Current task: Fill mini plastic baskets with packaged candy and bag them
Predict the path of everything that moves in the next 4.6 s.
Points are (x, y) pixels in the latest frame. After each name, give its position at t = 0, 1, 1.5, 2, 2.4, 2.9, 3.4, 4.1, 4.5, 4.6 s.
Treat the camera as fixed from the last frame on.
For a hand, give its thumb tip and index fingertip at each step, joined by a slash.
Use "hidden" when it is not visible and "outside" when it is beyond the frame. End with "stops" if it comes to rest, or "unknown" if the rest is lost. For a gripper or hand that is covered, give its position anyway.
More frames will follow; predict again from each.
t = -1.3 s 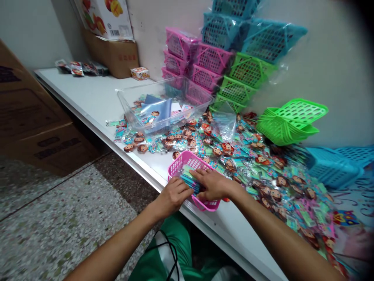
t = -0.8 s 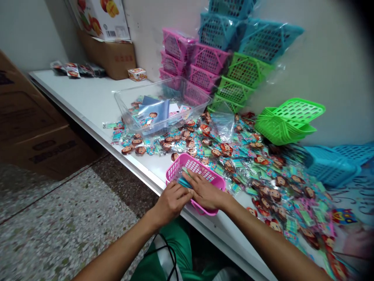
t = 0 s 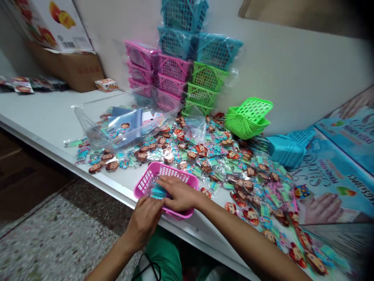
bundle of blue candy packets: (160, 190) (169, 192) stops
bundle of green candy packets: hidden (211, 230) (211, 238) (213, 234) (207, 238) (211, 237) (219, 240) (216, 246) (211, 246) (211, 257)
left hand: (160, 209)/(166, 202) (206, 206)/(207, 206) (207, 211)/(211, 218) (213, 214)/(212, 213) (211, 219)/(209, 219) (212, 215)/(211, 216) (209, 205)/(219, 214) (211, 219)/(213, 214) (209, 220)/(210, 212) (211, 230)/(209, 219)
right hand: (163, 200)/(156, 182) (229, 237)/(217, 231) (219, 175)/(212, 172) (218, 210)/(213, 205) (226, 171)/(222, 167) (250, 168)/(247, 175) (252, 185)/(249, 193) (232, 200)/(228, 189) (216, 186)/(214, 197) (206, 174)/(207, 182)

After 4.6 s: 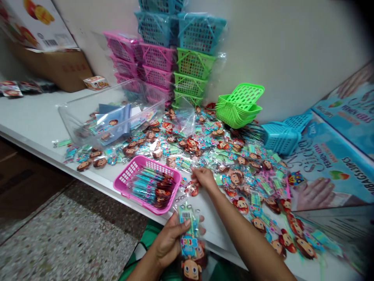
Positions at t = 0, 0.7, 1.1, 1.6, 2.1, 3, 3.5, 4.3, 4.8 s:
bundle of green candy packets: (190, 246) (199, 254) (198, 261) (194, 246) (193, 240) (192, 241) (188, 244) (187, 248) (188, 244)
left hand: (191, 221)/(192, 210) (201, 227)/(206, 221) (202, 248)/(208, 243) (195, 228)/(199, 222) (193, 224)/(197, 212) (193, 222)/(195, 211) (193, 229)/(195, 223) (193, 231)/(194, 225) (192, 227)/(194, 222)
right hand: (192, 166)/(194, 174) (208, 215)/(208, 221) (199, 217)/(190, 215) (221, 184)/(216, 180) (195, 173)/(190, 163) (204, 207)/(191, 196) (210, 177)/(211, 172) (209, 182)/(200, 177) (221, 165)/(222, 171)

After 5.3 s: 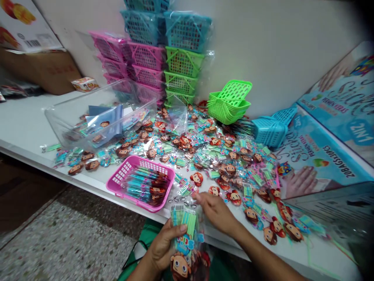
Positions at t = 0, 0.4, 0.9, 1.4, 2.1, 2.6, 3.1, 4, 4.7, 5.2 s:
red-haired character candy packet: (191, 184) (193, 194) (221, 221) stops
left hand: (188, 228)/(192, 217) (181, 227)/(187, 215) (184, 226)/(187, 217) (184, 227)/(188, 218) (184, 232)/(187, 221) (186, 219)/(188, 209) (189, 231)/(191, 215) (183, 223)/(187, 209) (180, 227)/(185, 218) (182, 223)/(187, 215)
right hand: (199, 200)/(191, 199) (199, 194)/(200, 193) (216, 169)/(214, 167) (223, 169)/(224, 172) (197, 172)/(195, 171) (196, 197)/(193, 191) (176, 171)/(177, 160) (204, 215)/(194, 220) (194, 175)/(190, 174) (209, 188)/(207, 185)

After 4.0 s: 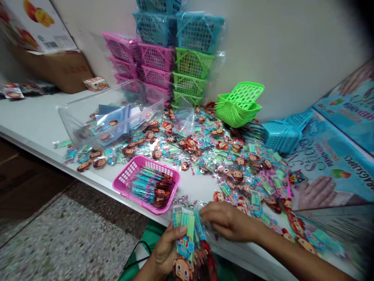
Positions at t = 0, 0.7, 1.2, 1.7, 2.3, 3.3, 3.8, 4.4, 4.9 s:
bundle of green candy packets: (188, 244) (185, 247) (188, 244) (191, 246) (191, 249) (190, 249) (189, 247) (196, 246) (192, 242)
left hand: (188, 228)/(192, 214) (185, 232)/(190, 223) (187, 227)/(191, 220) (188, 227)/(194, 214) (190, 230)/(195, 224) (188, 234)/(191, 219) (187, 232)/(191, 220) (193, 234)/(197, 217) (190, 240)/(197, 229)
right hand: (210, 222)/(199, 226) (199, 179)/(196, 177) (215, 193)/(213, 190) (213, 223)/(207, 223) (213, 224)/(209, 220) (197, 181)/(195, 182) (202, 200)/(203, 199) (213, 228)/(215, 232) (187, 173)/(186, 167)

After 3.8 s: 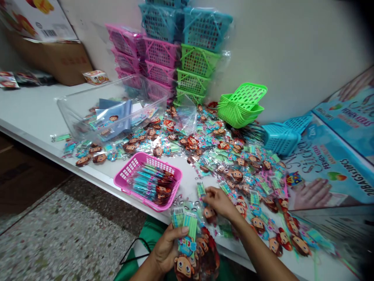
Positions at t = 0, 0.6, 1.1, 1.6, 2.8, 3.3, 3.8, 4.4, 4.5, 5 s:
bundle of green candy packets: (191, 244) (198, 243) (194, 239) (189, 236) (193, 242) (194, 241) (190, 236) (198, 244) stops
left hand: (189, 229)/(192, 218) (195, 231)/(198, 214) (192, 237)/(198, 227) (187, 233)/(194, 223) (189, 231)/(192, 220) (193, 232)/(198, 217) (190, 237)/(197, 222) (195, 231)/(200, 219) (194, 230)/(199, 217) (195, 236)/(198, 216)
right hand: (203, 198)/(204, 197) (214, 225)/(216, 229) (189, 171)/(187, 165) (194, 171)/(191, 170) (198, 177)/(195, 177) (210, 216)/(211, 226) (178, 168)/(175, 164) (213, 228)/(203, 229) (220, 223)/(207, 223) (202, 218)/(187, 204)

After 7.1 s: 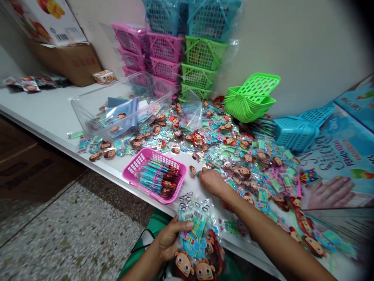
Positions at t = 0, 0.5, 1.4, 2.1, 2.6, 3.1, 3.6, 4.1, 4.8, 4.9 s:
pink mini plastic basket: (155, 175) (155, 175) (155, 175) (155, 175) (155, 175) (155, 175) (155, 175) (155, 175) (155, 182) (156, 183)
bundle of green candy packets: (196, 244) (201, 250) (196, 239) (203, 254) (202, 260) (206, 256) (211, 250) (192, 184) (156, 171) (156, 172)
right hand: (203, 178)/(202, 178) (206, 244)/(197, 239) (234, 146)/(230, 149) (205, 210)/(201, 206) (213, 232)/(209, 213) (222, 232)/(208, 215) (204, 247)/(201, 229) (184, 186)/(183, 174) (167, 174)/(160, 157) (166, 175)/(161, 155)

